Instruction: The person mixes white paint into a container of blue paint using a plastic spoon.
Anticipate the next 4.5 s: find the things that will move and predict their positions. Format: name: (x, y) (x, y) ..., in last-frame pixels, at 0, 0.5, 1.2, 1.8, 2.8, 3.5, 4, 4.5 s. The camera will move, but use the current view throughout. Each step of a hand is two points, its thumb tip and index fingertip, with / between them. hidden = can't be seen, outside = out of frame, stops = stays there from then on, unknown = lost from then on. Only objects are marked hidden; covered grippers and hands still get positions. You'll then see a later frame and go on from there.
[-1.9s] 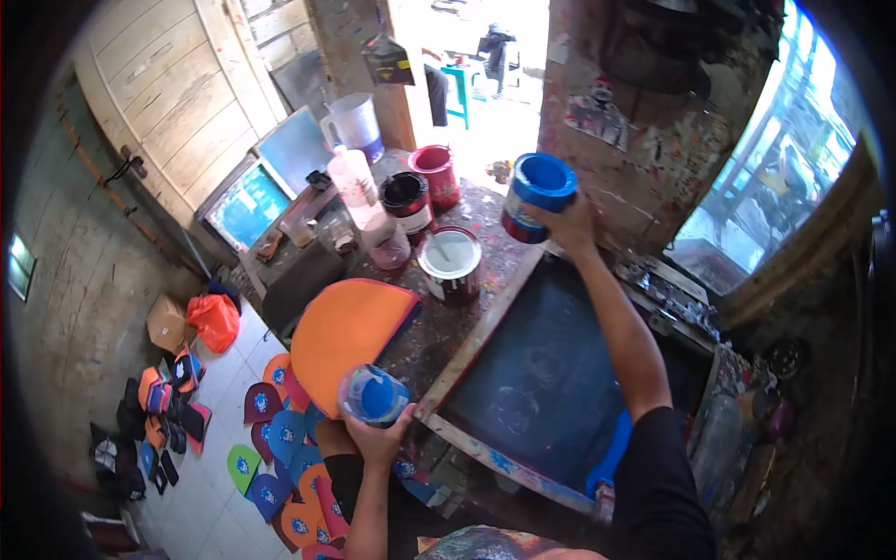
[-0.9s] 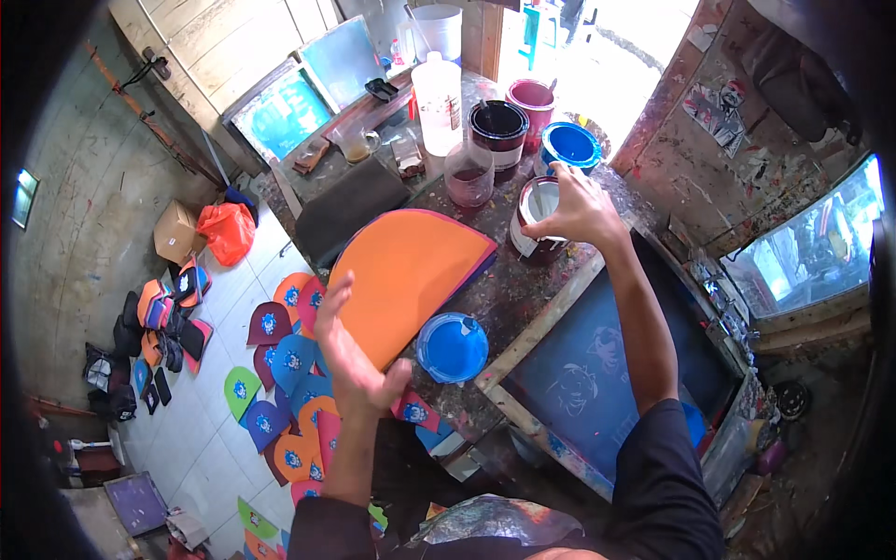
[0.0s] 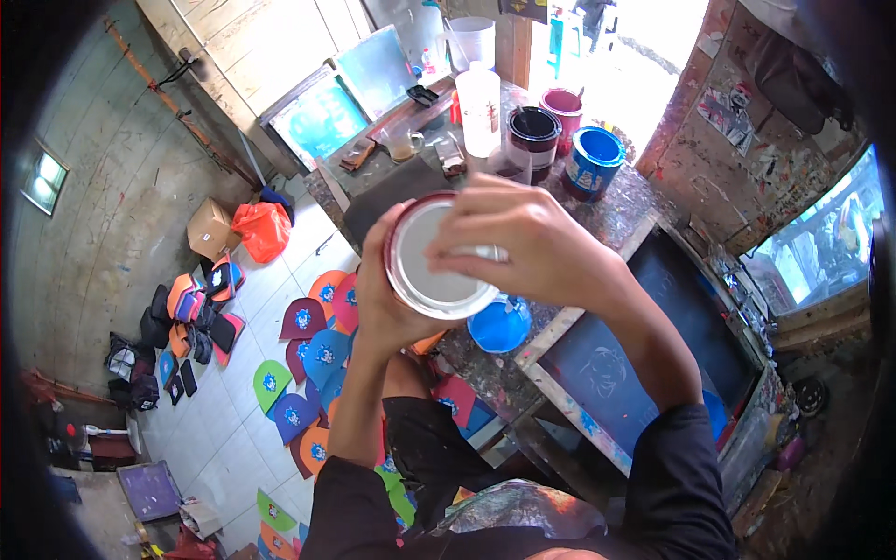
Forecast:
red can of white paint: (440, 258) (446, 279) (437, 269) (424, 272) (426, 270) (438, 274) (436, 275) (425, 274)
long spoon coated in white paint: (483, 253) (505, 274) (522, 284) (542, 304) (544, 313) (516, 278) (521, 281) (543, 292)
left hand: (472, 305)/(399, 209) (466, 305)/(422, 244) (457, 288)/(435, 245) (443, 292)/(428, 241) (438, 279)/(432, 235) (449, 293)/(449, 242) (446, 293)/(449, 243) (438, 291)/(436, 238)
right hand: (448, 263)/(435, 248) (517, 277)/(524, 263) (547, 273)/(538, 275) (599, 296)/(592, 291) (598, 310)/(592, 304) (541, 276)/(538, 268) (562, 264)/(549, 266) (599, 281)/(588, 278)

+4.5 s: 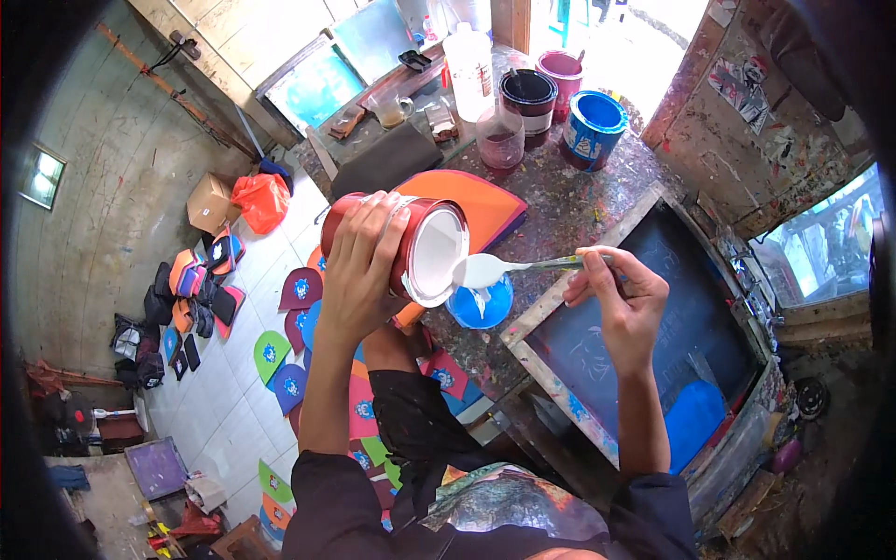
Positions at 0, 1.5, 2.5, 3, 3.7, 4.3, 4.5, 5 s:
long spoon coated in white paint: (526, 266) (495, 252) (524, 264) (517, 241) (498, 256) (522, 263) (525, 259) (530, 262)
left hand: (415, 263)/(406, 208) (425, 268)/(414, 209) (421, 271)/(402, 210) (423, 272)/(406, 210) (433, 271)/(417, 206) (423, 275)/(405, 211) stops
right hand: (588, 257)/(577, 253) (529, 230)/(516, 238) (585, 251)/(571, 246) (578, 236)/(566, 227) (534, 232)/(517, 245) (581, 240)/(565, 242) (585, 239)/(570, 240) (590, 247)/(576, 244)

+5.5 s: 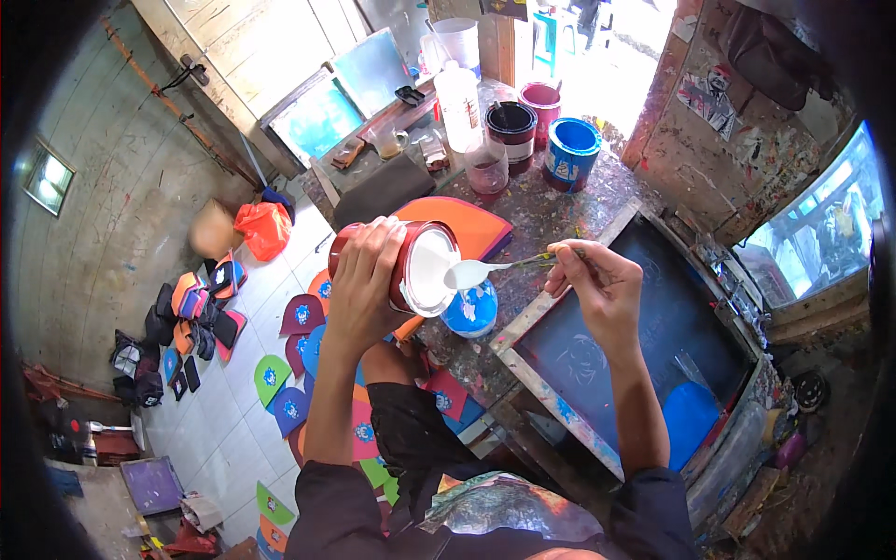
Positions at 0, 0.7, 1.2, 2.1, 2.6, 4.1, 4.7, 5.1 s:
red can of white paint: (399, 265) (392, 276) (395, 269) (399, 261) (401, 264) (548, 199) stops
long spoon coated in white paint: (511, 265) (512, 276) (501, 303) (507, 302) (451, 259) (546, 179) stops
left hand: (426, 289)/(403, 225) (417, 304)/(387, 238) (416, 301)/(385, 233) (413, 291)/(379, 224) (412, 296)/(395, 218) (422, 243)/(409, 209) (502, 331)/(461, 287) (505, 339)/(460, 291)
right hand: (559, 253)/(548, 247) (552, 277)/(546, 269) (539, 322)/(534, 314) (543, 318)/(539, 307) (478, 266)/(474, 252) (478, 289)/(475, 273) (471, 317)/(466, 306) (484, 326)/(470, 308)

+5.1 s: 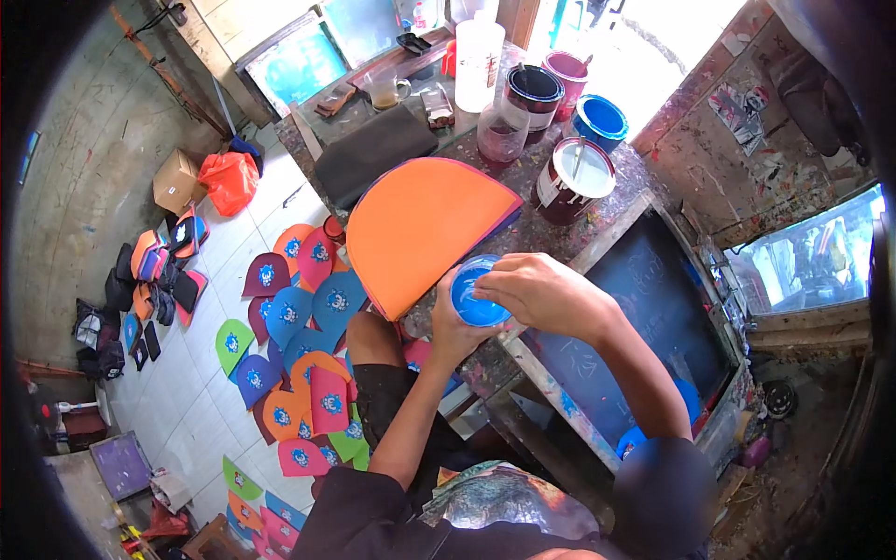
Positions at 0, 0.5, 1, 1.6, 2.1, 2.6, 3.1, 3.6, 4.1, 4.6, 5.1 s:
right hand: (498, 317)/(484, 296) (500, 301)/(487, 287) (494, 296)/(484, 286) (497, 297)/(491, 287) (496, 291)/(490, 279) stops

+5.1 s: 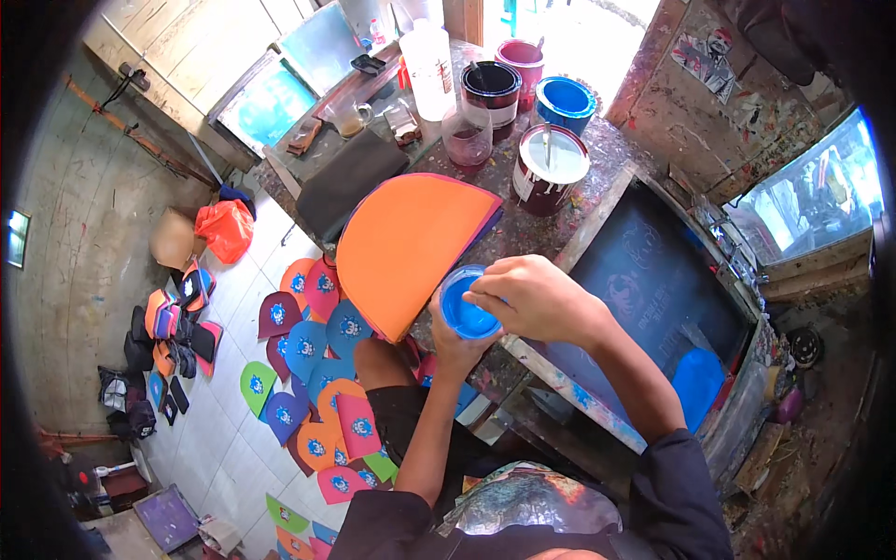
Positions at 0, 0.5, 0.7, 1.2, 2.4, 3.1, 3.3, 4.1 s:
clear plastic cup of blue paint: (470, 302) (472, 303) (469, 305) (481, 292) (472, 287) stops
plastic spoon coated in blue paint: (470, 300) (472, 295) (473, 298) (479, 288) (474, 294) (478, 285) (480, 290) (495, 284)
right hand: (476, 300)/(475, 292) (480, 297)/(478, 290) (482, 294)/(483, 287) (482, 281)/(494, 282) (478, 284)/(491, 285) (486, 275)/(510, 288) (484, 281)/(502, 294) (504, 270)/(516, 289)

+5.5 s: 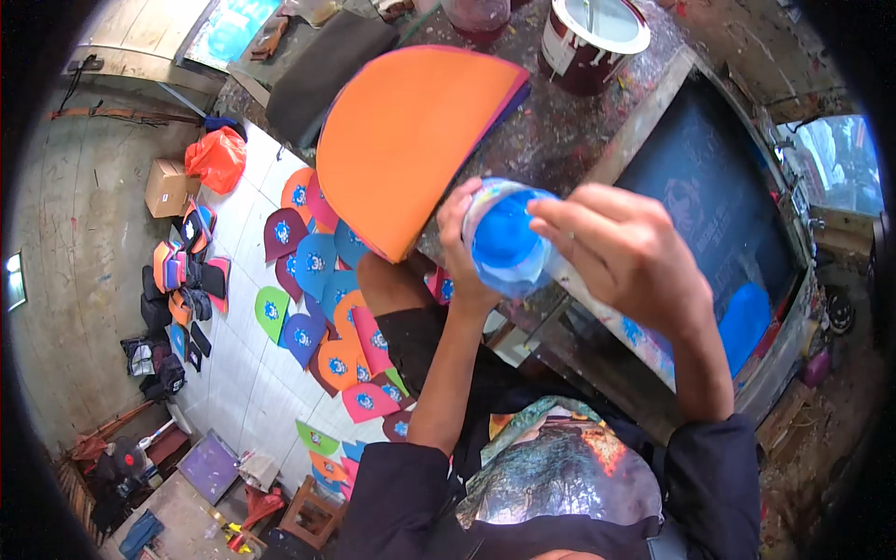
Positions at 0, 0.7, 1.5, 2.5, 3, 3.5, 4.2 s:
clear plastic cup of blue paint: (510, 238) (517, 226) (503, 220) (507, 215) stops
plastic spoon coated in blue paint: (536, 227) (593, 208) (509, 213) (501, 203) (498, 225) stops
right hand: (544, 236)/(547, 220) (649, 185)/(628, 182) (526, 236)/(510, 213) (518, 221)/(519, 209) (516, 220)/(512, 210) (514, 229)/(503, 216) (514, 217)/(510, 206)

